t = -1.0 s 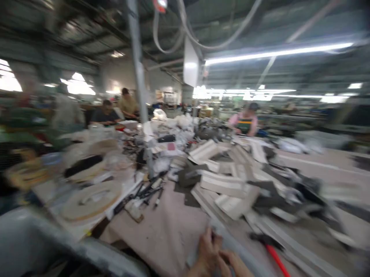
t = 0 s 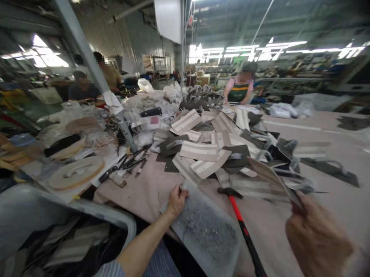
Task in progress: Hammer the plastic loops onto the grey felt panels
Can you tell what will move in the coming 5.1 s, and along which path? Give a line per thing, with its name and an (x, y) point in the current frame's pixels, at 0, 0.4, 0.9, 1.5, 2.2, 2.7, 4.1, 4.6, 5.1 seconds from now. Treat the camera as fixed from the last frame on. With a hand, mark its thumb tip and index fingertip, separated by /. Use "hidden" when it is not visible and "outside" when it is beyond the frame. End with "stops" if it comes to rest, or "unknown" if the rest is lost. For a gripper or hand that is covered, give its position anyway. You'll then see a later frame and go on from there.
red and black claw hammer: (242, 225) (242, 225) (242, 225) (242, 225) (236, 202) (224, 203) (267, 249) stops
small metal punch: (182, 188) (178, 181) (192, 186) (194, 188) (197, 191) (197, 194) (181, 177) (192, 188) (189, 186)
grey felt panel with plastic loop: (275, 183) (198, 220) (194, 223) (194, 227) (194, 228) (194, 228) (184, 230) (185, 224) (187, 224)
left hand: (188, 191)/(187, 193) (183, 184)/(183, 184) (196, 189)/(195, 190) (198, 191)/(197, 192) (198, 197)/(199, 197) (198, 198)/(200, 197) (187, 180)/(185, 179) (196, 191)/(195, 191) (193, 189)/(192, 189)
right hand: (293, 205)/(297, 192) (202, 253)/(195, 234) (194, 255)/(194, 236) (236, 225)/(238, 226) (228, 205)/(230, 214) (223, 213)/(226, 222) (183, 233)/(185, 234) (180, 229)/(179, 225) (190, 215)/(189, 205)

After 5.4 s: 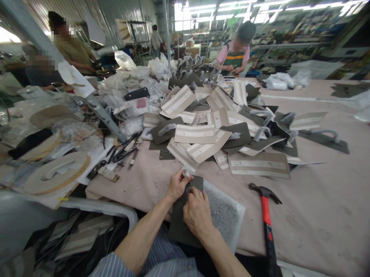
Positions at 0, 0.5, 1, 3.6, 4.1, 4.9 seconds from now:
grey felt panel with plastic loop: (258, 165) (258, 165) (258, 165) (258, 165) (258, 165) (238, 164)
right hand: (190, 203)/(187, 197) (212, 203)/(214, 193) (259, 212)/(265, 217) unknown

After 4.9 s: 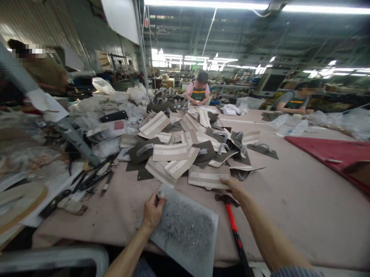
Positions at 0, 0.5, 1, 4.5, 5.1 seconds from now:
small metal punch: (160, 195) (148, 193) (167, 193) hidden (169, 190)
grey felt panel with plastic loop: (209, 176) (174, 227) (175, 231) hidden (172, 234)
left hand: (165, 198)/(164, 198) (155, 193)/(155, 193) (171, 196)/(171, 194) unknown
right hand: (221, 176)/(222, 178) (191, 254)/(175, 235) (189, 271)/(180, 244) unknown

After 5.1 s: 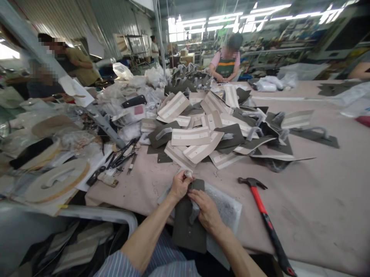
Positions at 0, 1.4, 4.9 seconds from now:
red and black claw hammer: (264, 215) (214, 206) hidden
small metal punch: (188, 175) (191, 183) hidden
left hand: (193, 178)/(192, 176) (192, 186)/(194, 185) unknown
right hand: (200, 206)/(187, 197) (222, 204)/(229, 212) unknown

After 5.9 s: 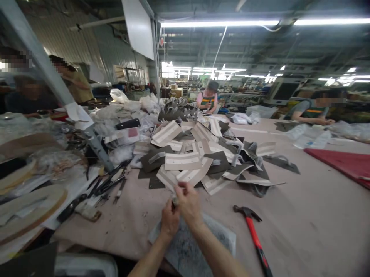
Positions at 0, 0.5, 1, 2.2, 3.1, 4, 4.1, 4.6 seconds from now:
red and black claw hammer: (254, 237) (254, 237) (254, 237) (254, 244) (224, 236) (248, 239) (249, 247) (249, 247)
small metal punch: (174, 201) (177, 201) (160, 198) (184, 205) (186, 212) (186, 210) (186, 210) (178, 196)
grey felt panel with plastic loop: (195, 174) (198, 173) (185, 252) (188, 252) (188, 257) stops
right hand: (175, 190)/(177, 187) (204, 166)/(204, 170) (201, 252)/(187, 246) (247, 234)/(250, 240) (222, 238)/(230, 248) (240, 235)/(242, 233) (226, 235)/(228, 227) (191, 248)/(187, 239)

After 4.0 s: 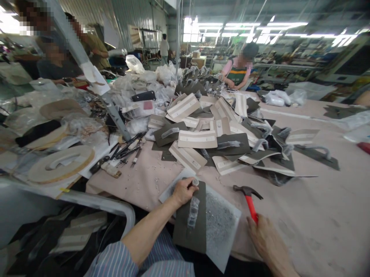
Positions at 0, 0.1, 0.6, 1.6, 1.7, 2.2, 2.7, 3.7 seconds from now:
small metal punch: (195, 182) (195, 183) (189, 169) (181, 171) (184, 170) (188, 173) (191, 174) (194, 177)
grey felt panel with plastic loop: (191, 216) (192, 216) (191, 216) (192, 209) stops
left hand: (197, 188)/(198, 187) (197, 187)/(198, 187) (194, 173)/(192, 171) (187, 174)/(185, 173) (189, 174)/(188, 173) (192, 177)/(192, 176) (193, 179)/(194, 178) (193, 183)/(196, 183)
right hand: (246, 212)/(248, 211) (232, 209)/(235, 203) (196, 213)/(193, 205) (201, 202)/(187, 195) (198, 204)/(187, 194) (211, 206)/(209, 195) (250, 222)/(254, 224) unknown

